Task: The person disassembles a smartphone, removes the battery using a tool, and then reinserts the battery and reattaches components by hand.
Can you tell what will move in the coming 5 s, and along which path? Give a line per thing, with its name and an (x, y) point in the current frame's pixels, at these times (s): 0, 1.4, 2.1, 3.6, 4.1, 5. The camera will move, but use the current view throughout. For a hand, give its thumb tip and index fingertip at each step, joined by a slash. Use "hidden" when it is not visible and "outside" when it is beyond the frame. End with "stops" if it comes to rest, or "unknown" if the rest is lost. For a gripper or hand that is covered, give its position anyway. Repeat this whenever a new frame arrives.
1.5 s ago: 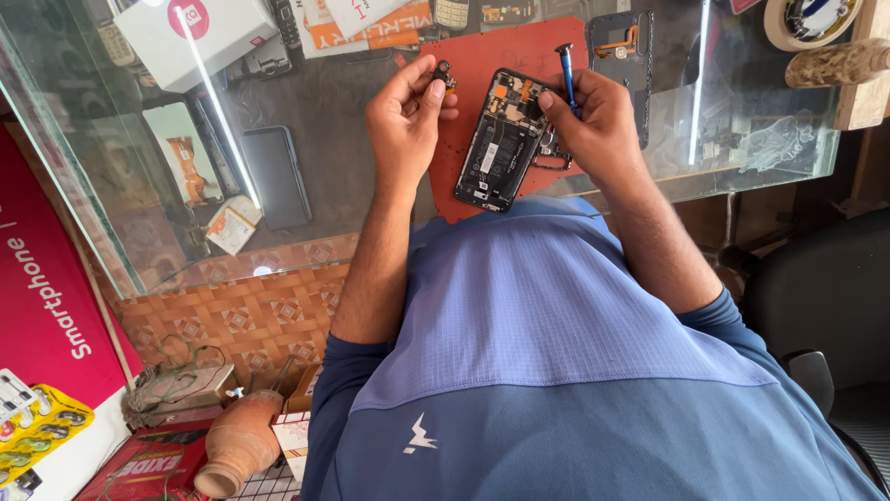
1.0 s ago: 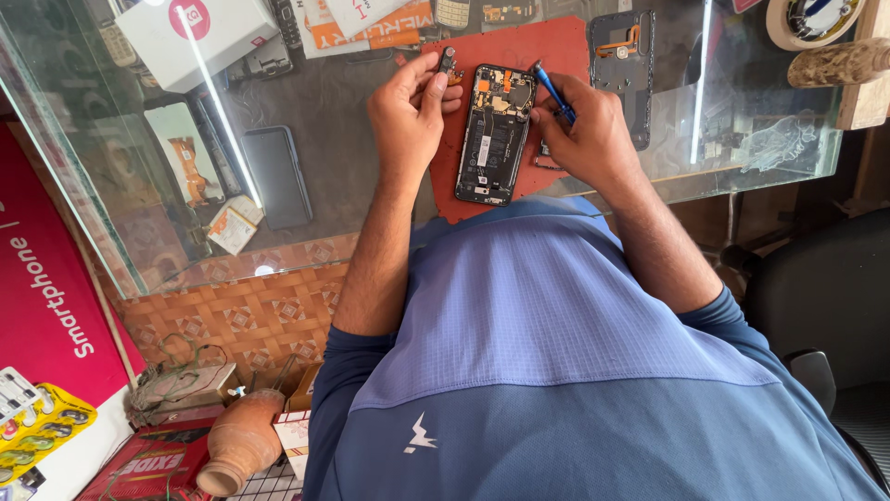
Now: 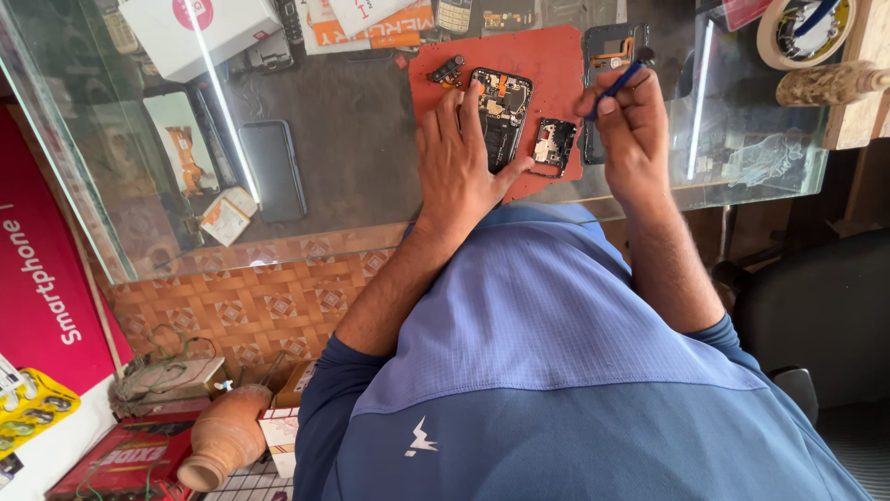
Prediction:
opened smartphone body: (494, 134) (483, 137) (473, 151) (476, 149) (480, 148) (502, 113)
small black camera module: (446, 71) (446, 71) (446, 71) (612, 112) hidden hidden
blue screwdriver: (617, 85) (643, 127) (541, 129) (660, 96) (608, 75) (592, 79)
small black motherboard cover plate: (552, 146) (604, 127) (613, 114) stops
black phone battery: (495, 147) (475, 150) (467, 165) (469, 157) (477, 158) (501, 128)
left hand: (529, 160)/(472, 84) (497, 166)/(481, 123) (494, 183)/(474, 137) (499, 195)/(469, 114) (494, 183)/(473, 122) (501, 123)/(494, 74)
right hand: (604, 99)/(602, 85) (623, 118)/(640, 109) (549, 142)/(548, 127) (641, 97)/(654, 111) (612, 96)/(610, 84) (590, 79)/(599, 79)

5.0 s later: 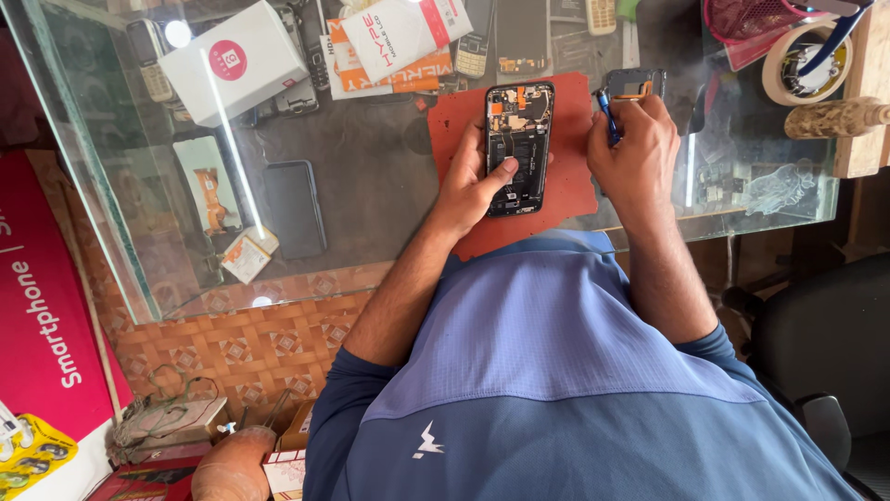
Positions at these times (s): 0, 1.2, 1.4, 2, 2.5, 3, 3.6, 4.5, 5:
right hand: (601, 116)/(609, 116) (542, 121)/(533, 85) (538, 127)/(529, 87) (545, 138)/(536, 103) (523, 133)/(518, 88) (523, 141)/(515, 94) (523, 138)/(520, 92) (639, 74)/(638, 66) unknown

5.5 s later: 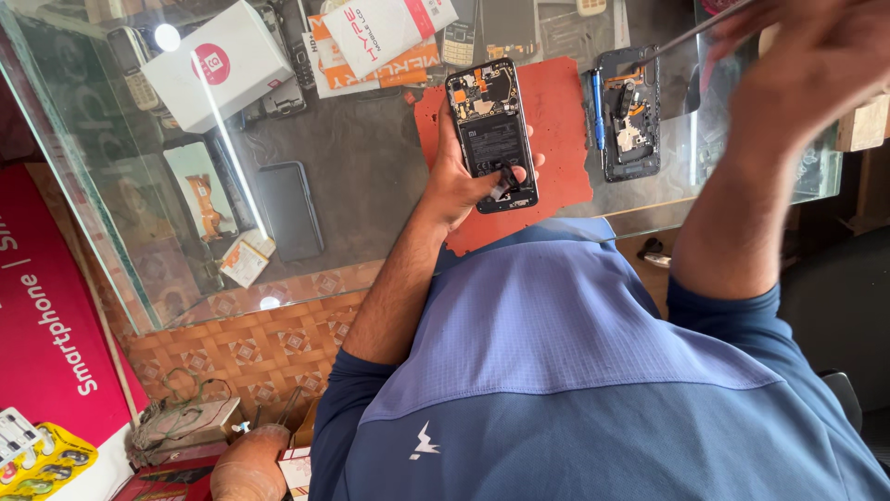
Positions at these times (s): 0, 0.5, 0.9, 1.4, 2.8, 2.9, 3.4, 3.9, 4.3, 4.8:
opened smartphone body: (492, 135) (487, 131) (479, 126) (480, 125) (479, 133) (478, 133) (482, 131) (479, 129) (480, 118) (525, 80)
thin metal pry tool: (702, 26) (609, 120) (627, 181) (613, 186) (612, 157) (608, 157) (604, 128) (542, 127) (497, 126) (445, 125)
black phone battery: (495, 147) (492, 143) (485, 138) (486, 138) (476, 145) (474, 146) (457, 150) (438, 161) (445, 151) (440, 138)
clear plastic film with pink tab: hidden hidden hidden hidden hidden hidden hidden hidden (466, 145) (453, 128)
left hand: (520, 174)/(473, 87) (521, 173)/(449, 83) (518, 160)/(435, 84) (521, 157)/(435, 83) (514, 163)/(441, 82) (509, 162)/(444, 85) (482, 167)/(455, 88) (421, 161)/(469, 125) (416, 143)/(451, 97) (425, 131)/(421, 98)
right hand: outside (584, 116)/(593, 112) (575, 171)/(588, 163) (561, 168)/(576, 164) (550, 165)/(562, 161) (546, 165)/(559, 161) (568, 133)/(576, 120) (530, 104)/(531, 84) (514, 154)/(514, 143) (549, 119)/(548, 110)

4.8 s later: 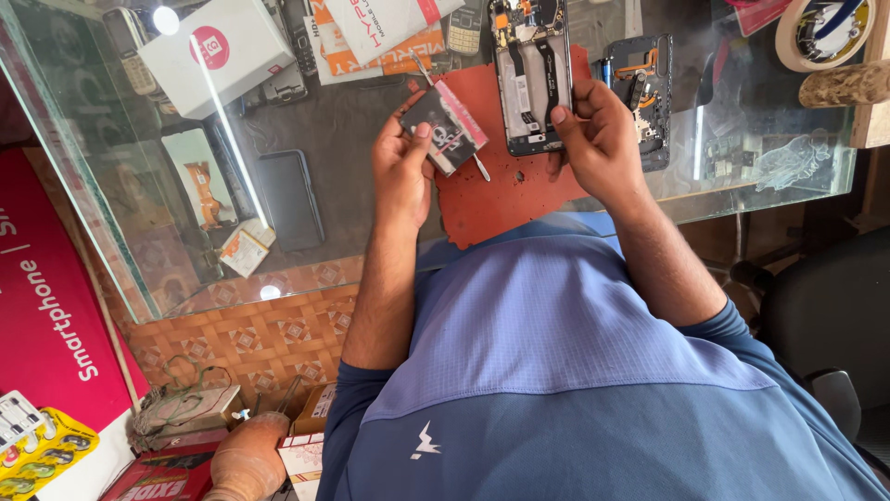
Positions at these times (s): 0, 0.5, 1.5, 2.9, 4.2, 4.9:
opened smartphone body: (533, 70) (529, 106) stops
black phone battery: (444, 128) (458, 135) (536, 157) (528, 143) (519, 154) (516, 163)
clear plastic film with pink tab: (458, 118) (476, 129) hidden (552, 138) hidden hidden
left hand: (428, 120)/(425, 87) (441, 133)/(438, 103) (517, 164)/(524, 141) (514, 163)/(511, 136) (492, 142)/(510, 150) (515, 181)/(511, 198)
right hand: (556, 110)/(555, 100) (556, 138)/(567, 110) (537, 160)/(557, 155) (540, 167)/(554, 156) (543, 163)/(536, 157) (529, 186)/(540, 191)

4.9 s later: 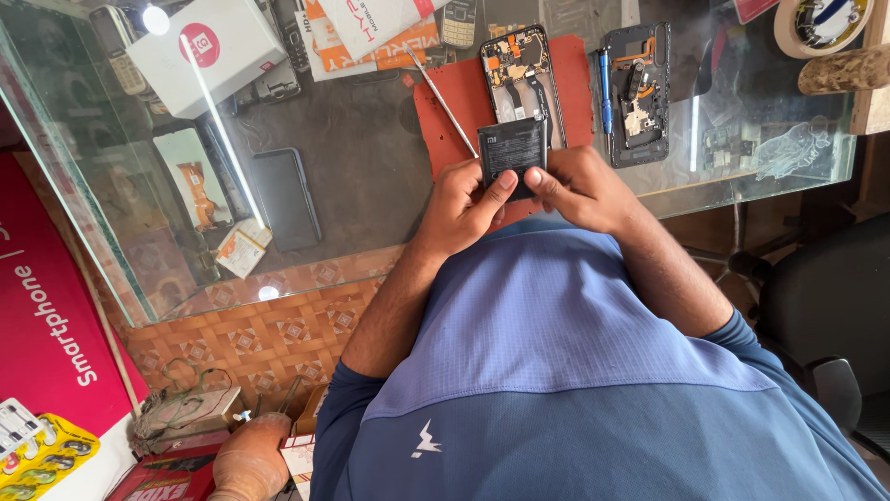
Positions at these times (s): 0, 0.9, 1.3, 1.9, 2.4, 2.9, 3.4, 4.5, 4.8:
black phone battery: (513, 157) (525, 184) (527, 185) (529, 139) (531, 165) (510, 165) (528, 178) (530, 154) (528, 165)
left hand: (513, 175)/(509, 192) (517, 172)/(515, 170) (507, 163)/(516, 169) (523, 158)/(524, 169) (527, 157)/(511, 168) (495, 142)/(473, 180) (516, 166)/(505, 179) (513, 170)/(513, 182) (511, 151)/(517, 147)
right hand: (527, 180)/(538, 185) (539, 174)/(545, 174) (546, 176)/(540, 169) (534, 158)/(540, 184) (538, 165)/(529, 153) (525, 190)/(548, 191) (528, 181)/(524, 174) (554, 152)/(543, 153) (544, 158)/(555, 166)

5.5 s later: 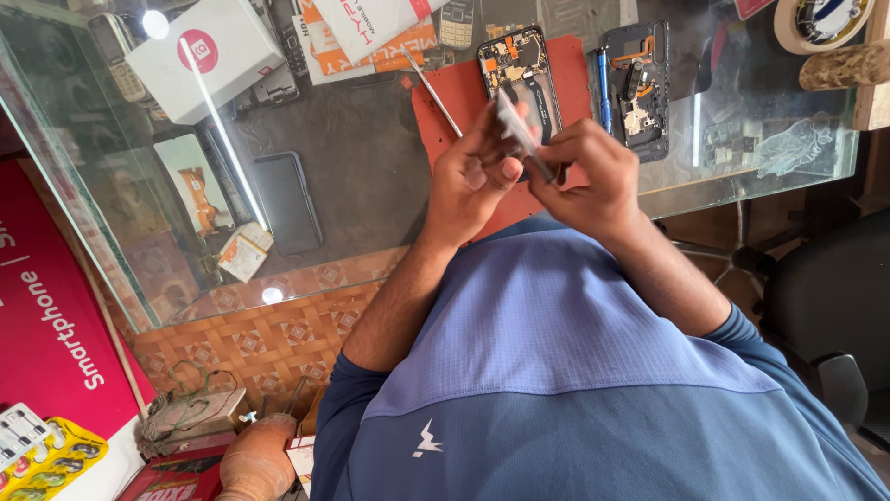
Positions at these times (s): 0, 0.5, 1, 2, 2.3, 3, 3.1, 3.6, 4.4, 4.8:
black phone battery: (523, 136) (514, 152) (527, 172) (535, 157) (518, 145) (524, 164) (522, 167) (515, 144) (503, 134) (479, 121)
clear plastic film with pink tab: hidden (537, 152) (548, 172) (560, 148) (543, 142) (544, 164) (544, 167) (535, 125) (518, 149) (495, 172)
left hand: (506, 161)/(500, 110) (498, 139)/(508, 141) (508, 151)/(515, 146) (525, 156)/(521, 162) (512, 145)/(509, 161) (502, 138)/(511, 145) (499, 138)/(510, 147) (465, 135)/(523, 100) (454, 137)/(500, 92) (450, 155)/(470, 75)
right hand: (521, 173)/(540, 157) (539, 146)/(541, 142) (547, 153)/(545, 149) (547, 149)/(563, 150) (557, 155)/(548, 148) (551, 148)/(550, 154) (550, 146)/(549, 151) (530, 135)/(544, 115) (524, 154)/(526, 151) (505, 189)/(506, 186)

